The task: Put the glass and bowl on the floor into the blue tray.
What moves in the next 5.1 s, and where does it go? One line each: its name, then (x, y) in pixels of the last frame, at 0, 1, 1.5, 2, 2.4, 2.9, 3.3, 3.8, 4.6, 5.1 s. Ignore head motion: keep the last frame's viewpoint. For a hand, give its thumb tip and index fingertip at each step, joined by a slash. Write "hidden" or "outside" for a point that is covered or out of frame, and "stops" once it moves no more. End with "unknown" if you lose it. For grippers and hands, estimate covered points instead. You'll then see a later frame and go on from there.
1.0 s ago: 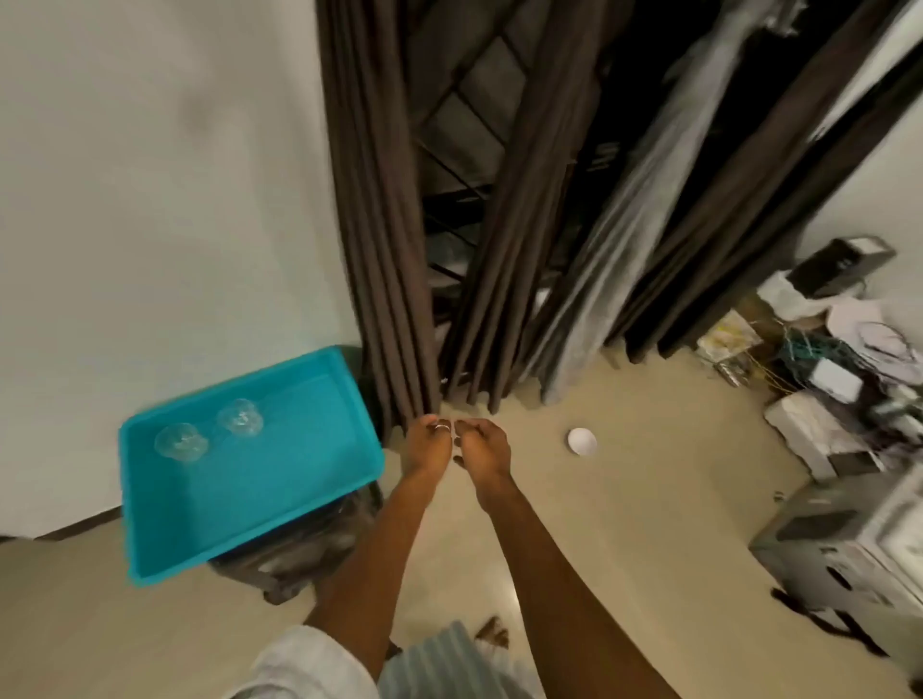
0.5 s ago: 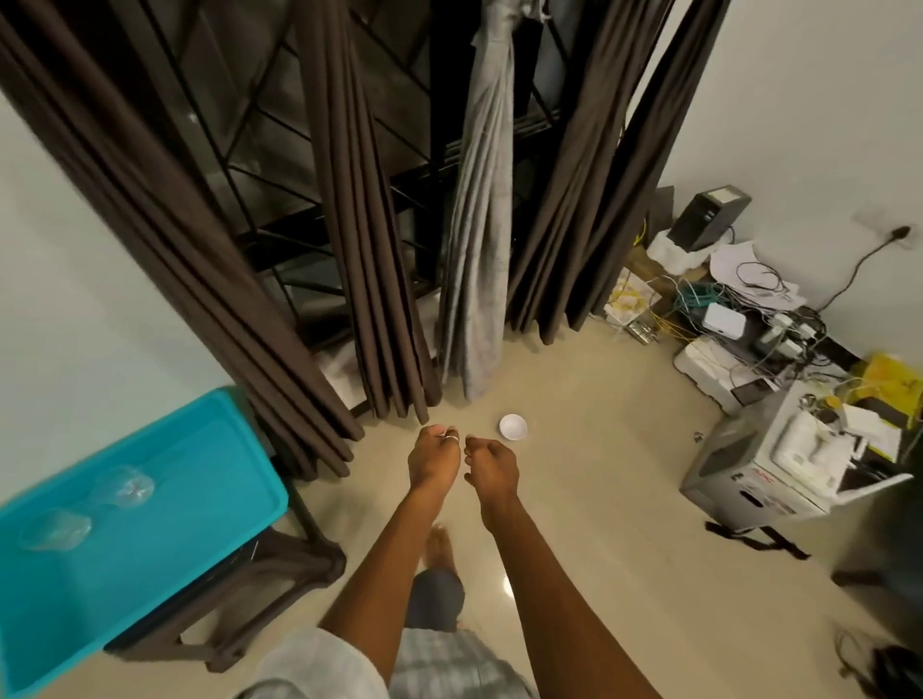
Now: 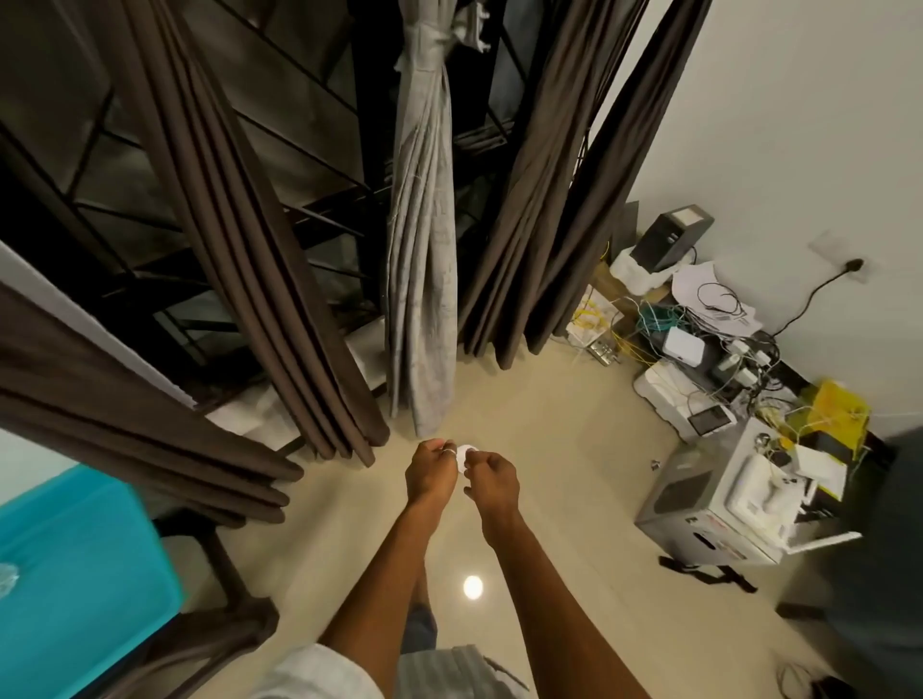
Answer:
small white bowl: (464, 457) (464, 457) (464, 457) (464, 457) (464, 457) (467, 457) (476, 444) (499, 396) (497, 400) (428, 528)
left hand: (449, 446)/(450, 442) (514, 391)/(517, 389) (510, 402)/(509, 404) (473, 438)/(467, 441) (465, 454)/(452, 459) (466, 465)/(458, 463) (471, 444)/(457, 448) (487, 395)/(480, 398) (483, 411)/(475, 406) (415, 556)/(403, 546)
right hand: (471, 456)/(461, 461) (531, 398)/(525, 396) (532, 397)/(528, 406) (493, 433)/(489, 433) (485, 449)/(485, 449) (475, 451)/(476, 448) (483, 439)/(484, 434) (514, 396)/(506, 381) (515, 394)/(501, 380) (447, 516)/(432, 491)

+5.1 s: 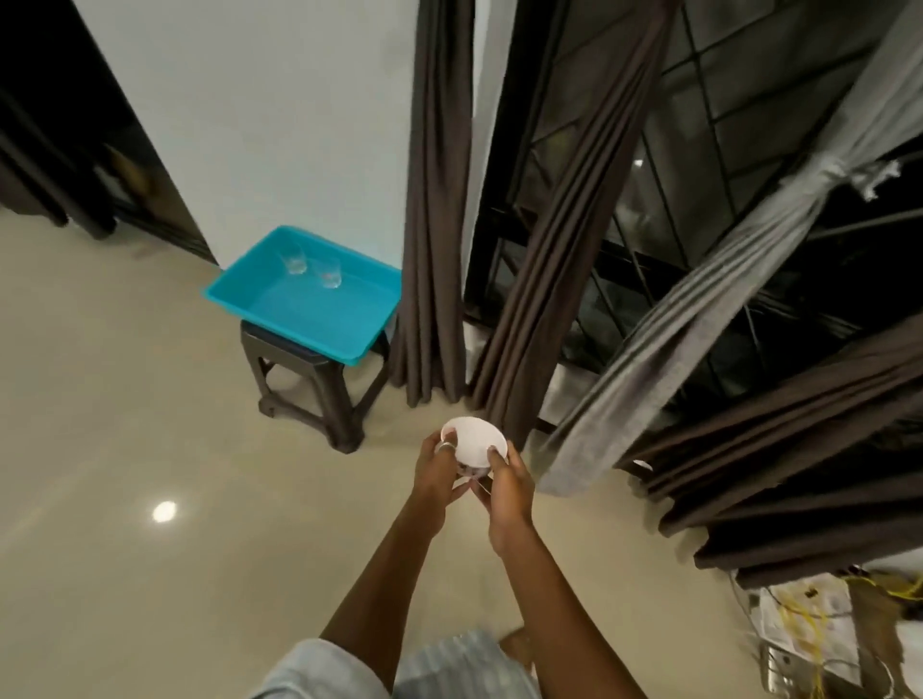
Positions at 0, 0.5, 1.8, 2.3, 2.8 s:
small white bowl: (473, 445) (363, 411) (329, 268) (341, 256) (357, 267)
left hand: (452, 434)/(452, 430) (346, 401)/(348, 400) (319, 272)/(316, 277) (331, 266)/(333, 270) (344, 273)/(353, 279)
right hand: (489, 452)/(500, 438) (386, 414)/(399, 402) (345, 284)/(357, 291) (356, 270)/(367, 277) (373, 287)/(376, 289)

